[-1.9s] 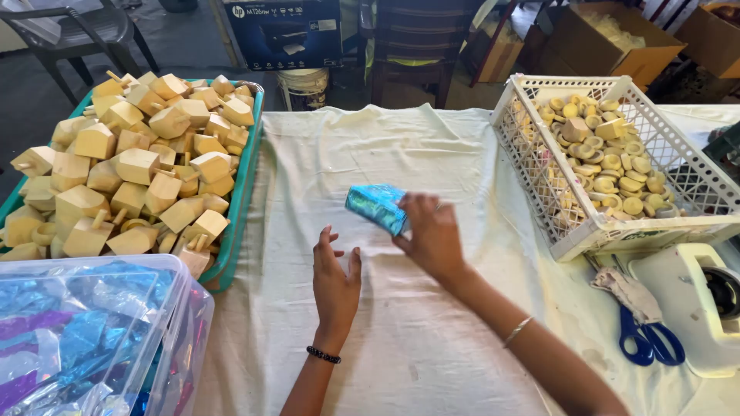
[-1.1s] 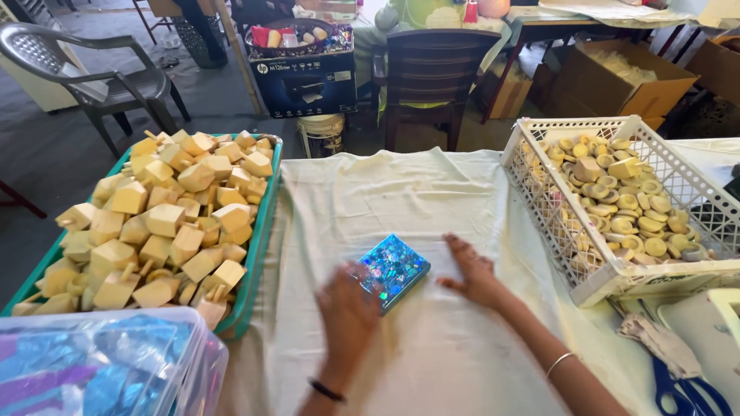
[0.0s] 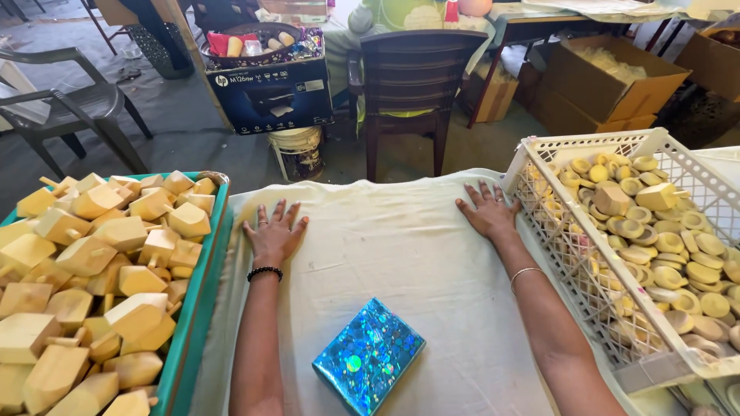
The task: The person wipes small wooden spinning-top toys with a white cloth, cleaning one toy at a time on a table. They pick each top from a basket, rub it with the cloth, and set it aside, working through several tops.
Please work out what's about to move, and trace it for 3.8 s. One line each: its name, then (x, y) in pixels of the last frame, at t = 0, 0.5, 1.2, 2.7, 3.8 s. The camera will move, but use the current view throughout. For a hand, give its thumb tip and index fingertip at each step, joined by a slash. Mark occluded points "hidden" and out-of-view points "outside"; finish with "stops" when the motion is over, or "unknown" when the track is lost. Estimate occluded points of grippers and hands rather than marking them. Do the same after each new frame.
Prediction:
shiny blue box: (369, 356) (369, 356) (376, 338) (340, 231) (305, 228)
left hand: (307, 219)/(296, 201) (307, 215)/(295, 198) (260, 201)/(267, 192) (280, 209)/(279, 211) (254, 218)/(261, 197)
right hand: (458, 202)/(467, 184) (462, 197)/(472, 179) (389, 412)/(343, 415) (371, 249)/(364, 227) (335, 245)/(332, 232)

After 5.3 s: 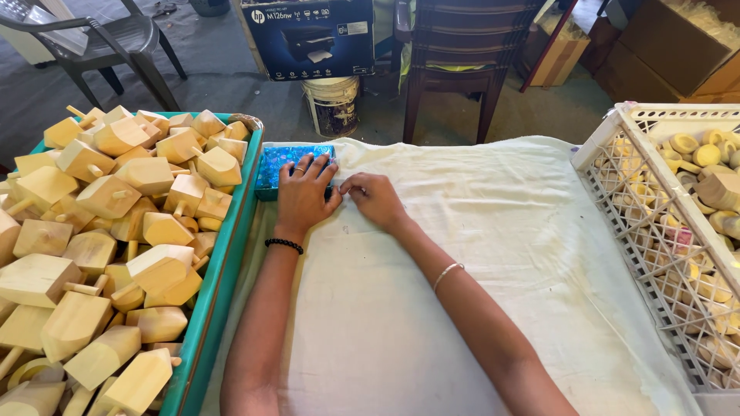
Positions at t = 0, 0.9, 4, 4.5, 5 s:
left hand: (337, 188)/(335, 166) (343, 195)/(340, 167) outside outside outside
right hand: (353, 190)/(344, 189) (489, 404)/(486, 346) unknown

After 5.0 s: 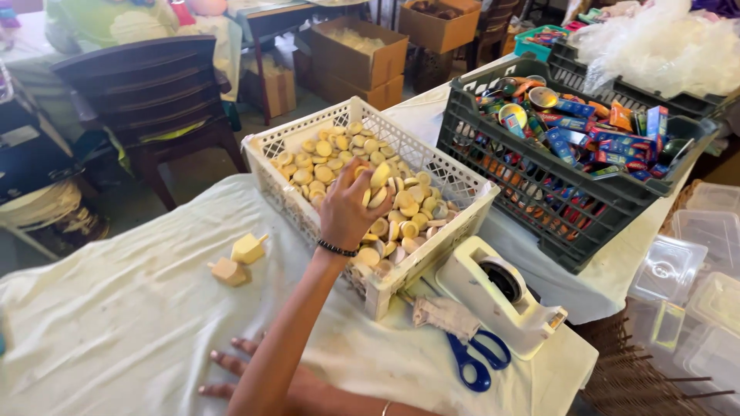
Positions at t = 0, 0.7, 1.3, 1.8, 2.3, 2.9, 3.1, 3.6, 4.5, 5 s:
handful of wooden discs: (377, 185) (182, 407) outside outside outside outside outside outside outside outside
round wooden cup disc: hidden hidden (134, 414) (134, 414) (134, 414) (134, 414) (134, 414) (134, 414) (134, 414) outside
left hand: (389, 192)/(371, 174) outside/(167, 413) outside outside outside outside outside outside outside outside

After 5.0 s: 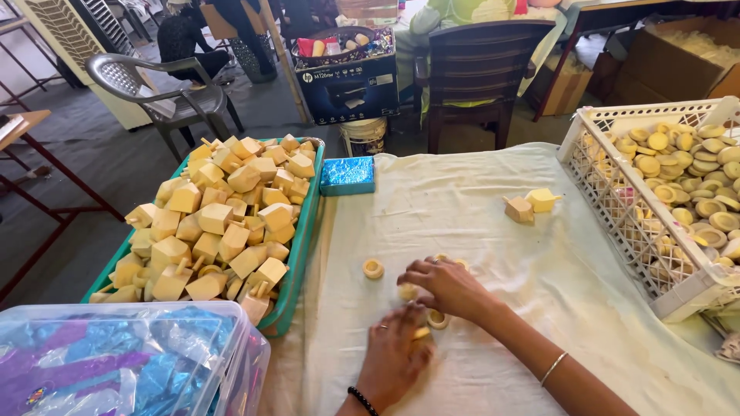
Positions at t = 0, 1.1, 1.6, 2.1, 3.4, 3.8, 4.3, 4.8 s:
small white wiping cloth: (730, 348) (730, 348) (730, 348) (730, 348) (730, 348) outside (608, 285) (542, 278)
handful of wooden discs: (428, 317) (441, 326) outside hidden hidden hidden hidden hidden
round wooden cup disc: (407, 291) (415, 274) stops
round wooden disc: hidden hidden hidden hidden hidden hidden (415, 287) (430, 290)
left hand: (420, 339)/(414, 309) (459, 349)/(466, 338) outside (459, 308)/(461, 292) unknown
right hand: (422, 299)/(407, 282) (434, 353)/(424, 329) unknown

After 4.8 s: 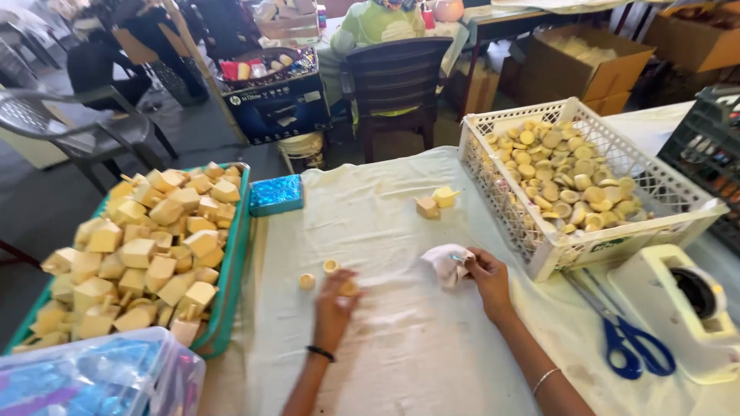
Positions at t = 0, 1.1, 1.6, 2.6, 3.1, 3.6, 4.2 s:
small white wiping cloth: (447, 262) (386, 263) (386, 284) (378, 289) (378, 289) (382, 293) (359, 280)
round wooden disc: (348, 287) (382, 286) (385, 278) (373, 282) (374, 284) (378, 288) (365, 301)
left hand: (358, 291)/(349, 272) (382, 295)/(379, 276) (381, 290)/(378, 274) unknown
right hand: (457, 261)/(450, 257) (388, 285)/(387, 273) (393, 282)/(389, 275) (381, 281)/(381, 273) (386, 283)/(384, 276) (385, 289)/(383, 280) (374, 304)/(368, 294)

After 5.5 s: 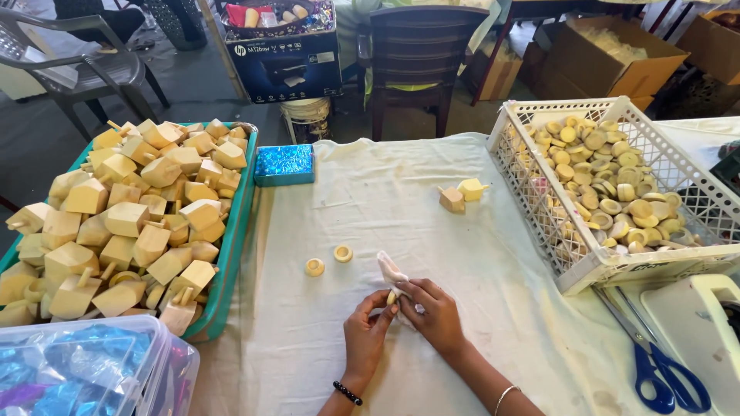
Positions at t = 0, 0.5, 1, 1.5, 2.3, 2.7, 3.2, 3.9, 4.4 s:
small white wiping cloth: (392, 273) (394, 283) (398, 286) (384, 275) (374, 286) (388, 278) (397, 285) (450, 248) (499, 226)
round wooden disc: (392, 297) (393, 294) (392, 293) (390, 300) (383, 302) (392, 295) (393, 295) (445, 257) (475, 249)
left hand: (395, 305)/(390, 293) (392, 306)/(388, 294) (390, 305)/(387, 293) (395, 308)/(387, 295) (390, 306)/(386, 300) (395, 307)/(387, 302) (393, 307)/(387, 297) (380, 292)/(378, 281) (349, 260)/(351, 243)
right hand: (401, 299)/(400, 282) (401, 298)/(400, 280) (401, 298)/(399, 282) (401, 298)/(400, 284) (400, 302)/(393, 289) (399, 296)/(399, 284) (402, 297)/(400, 284) (454, 262)/(458, 251) (497, 241)/(502, 228)

